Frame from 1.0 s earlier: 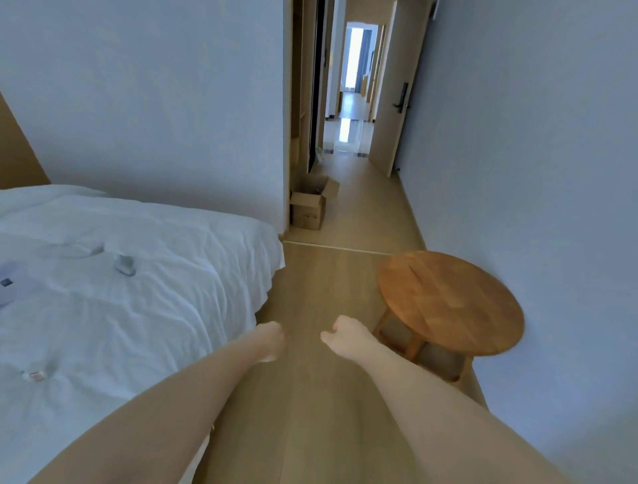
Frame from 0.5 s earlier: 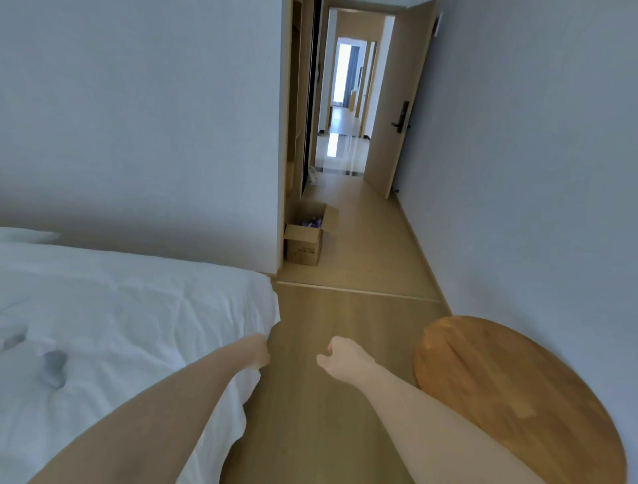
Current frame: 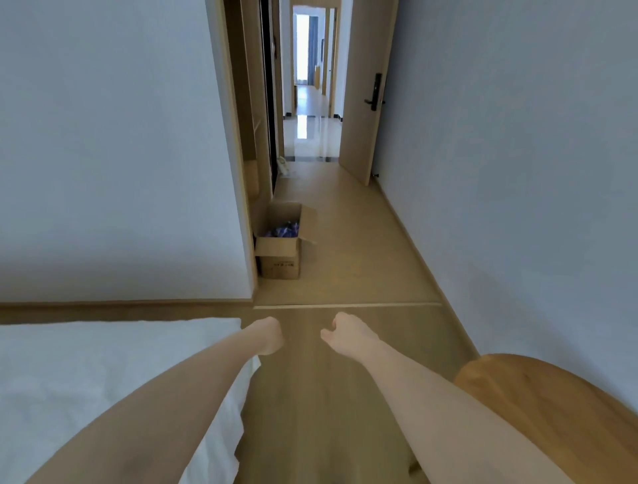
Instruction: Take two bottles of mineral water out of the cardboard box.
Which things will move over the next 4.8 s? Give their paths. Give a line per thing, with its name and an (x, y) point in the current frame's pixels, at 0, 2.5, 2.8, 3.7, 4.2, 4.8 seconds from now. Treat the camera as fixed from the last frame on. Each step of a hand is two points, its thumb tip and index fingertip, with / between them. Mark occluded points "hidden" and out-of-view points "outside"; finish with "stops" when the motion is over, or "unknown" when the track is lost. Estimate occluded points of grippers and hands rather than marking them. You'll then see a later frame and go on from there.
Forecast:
clear water bottle with purple cap: hidden hidden hidden (285, 254) (280, 239) (278, 236)
left hand: (276, 338)/(275, 339) (267, 186)/(267, 191) (273, 204)/(274, 209) (275, 250)/(279, 258) unknown
right hand: (322, 329)/(335, 329) (280, 180)/(283, 175) (283, 204)/(284, 207) (290, 251)/(281, 253) (284, 235)/(282, 241) (284, 235)/(284, 238)

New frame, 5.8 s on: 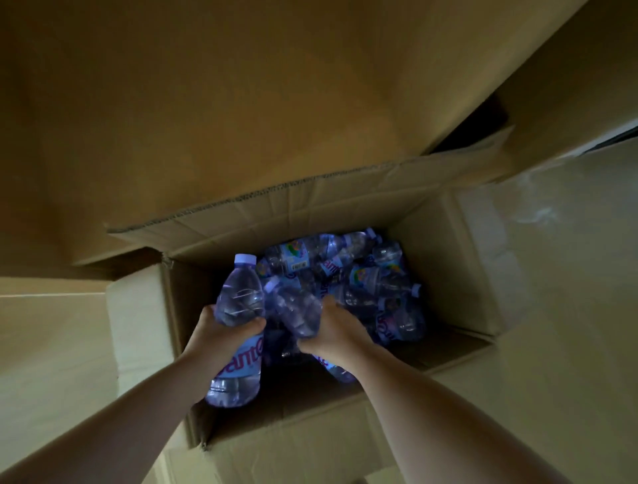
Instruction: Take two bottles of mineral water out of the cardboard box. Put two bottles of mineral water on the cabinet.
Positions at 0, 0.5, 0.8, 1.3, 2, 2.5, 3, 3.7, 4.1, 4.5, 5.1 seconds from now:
clear water bottle with purple cap: (238, 332) (79, 434) hidden hidden hidden hidden hidden hidden hidden hidden hidden
clear water bottle with purple cap: (311, 328) outside hidden hidden hidden hidden hidden hidden hidden hidden hidden
left hand: (274, 323)/(252, 317) (136, 399)/(57, 384) unknown
right hand: (298, 343)/(318, 307) (226, 369)/(312, 307) unknown

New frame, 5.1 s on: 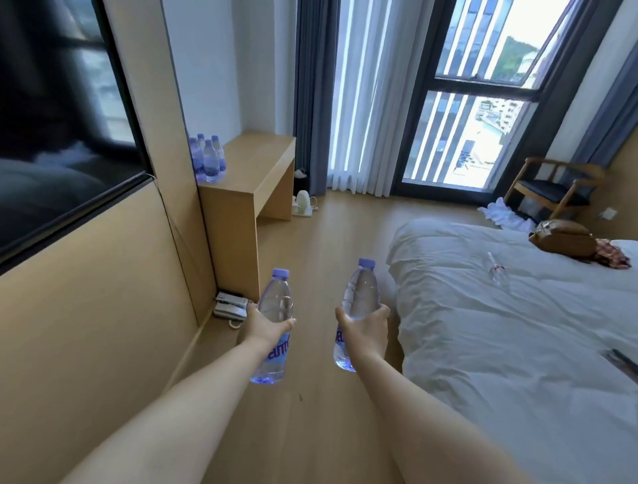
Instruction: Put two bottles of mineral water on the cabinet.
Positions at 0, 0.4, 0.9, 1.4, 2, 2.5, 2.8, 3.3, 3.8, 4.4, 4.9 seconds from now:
clear water bottle with purple cap: (273, 326) (286, 223) (305, 184) (296, 162) (258, 149) (238, 140) (228, 140) (205, 146) (199, 148) stops
clear water bottle with purple cap: (357, 316) (336, 225) (339, 187) (322, 160) (272, 147) (242, 140) (232, 137) (213, 136) (206, 143) stops
left hand: (301, 318)/(269, 312) (301, 219)/(280, 216) (316, 182)/(301, 181) (305, 158)/(293, 164) (266, 144)/(251, 152) (241, 143)/(237, 140) (233, 144)/(225, 143) (209, 150)/(206, 151) (204, 152)/(200, 154) (230, 159)/(232, 154) (258, 173)/(254, 179)
right hand: (340, 306)/(370, 306) (324, 219)/(345, 224) (330, 184)/(344, 188) (315, 155)/(325, 157) (266, 148)/(269, 148) (242, 144)/(237, 143) (233, 141)/(228, 143) (215, 143)/(215, 140) (210, 149)/(205, 146) (230, 154)/(227, 158) (256, 169)/(250, 174)

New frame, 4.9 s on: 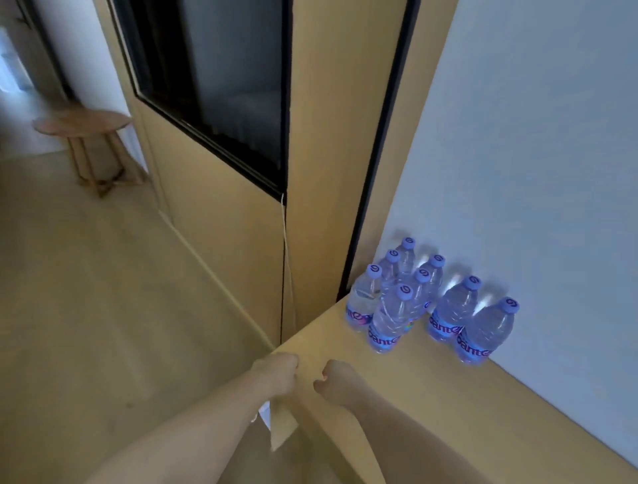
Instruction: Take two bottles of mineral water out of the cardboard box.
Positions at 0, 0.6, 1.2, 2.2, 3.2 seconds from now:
left hand: (291, 372)/(294, 366) (2, 344)/(17, 338) outside outside outside
right hand: (317, 380)/(326, 373) (85, 316)/(103, 308) (1, 244)/(20, 244) outside outside

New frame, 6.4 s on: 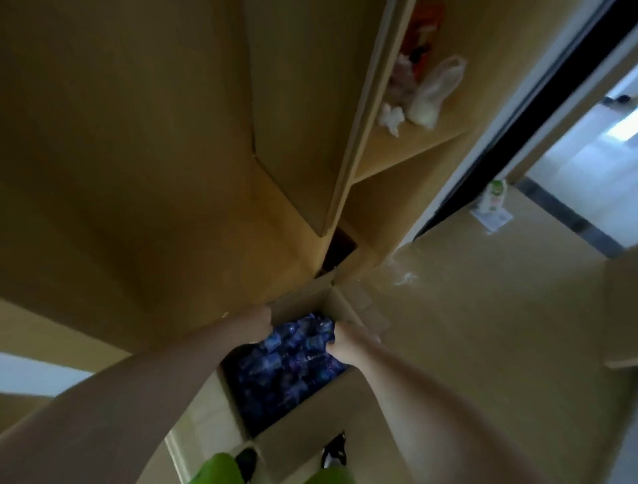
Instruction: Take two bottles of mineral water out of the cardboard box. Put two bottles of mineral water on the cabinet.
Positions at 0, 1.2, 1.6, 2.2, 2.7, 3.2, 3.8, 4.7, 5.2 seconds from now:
clear water bottle with rainbow label: hidden (274, 335) (275, 337) (281, 360) (275, 374) (264, 384) (261, 384) outside hidden
clear water bottle with purple cap: hidden (297, 363) (297, 363) (297, 363) (297, 363) (303, 366) (295, 367) outside hidden
left hand: (263, 324)/(260, 332) (260, 352)/(257, 355) (259, 363)/(258, 364) (296, 360)/(277, 354) (286, 368)/(266, 366) (274, 380)/(256, 373) (275, 376)/(252, 379) outside unknown
right hand: (329, 341)/(340, 345) (279, 335)/(279, 341) (276, 327)/(273, 334) (281, 355)/(277, 357) (292, 353)/(289, 365) (291, 369)/(302, 362) (286, 358)/(285, 364) outside unknown

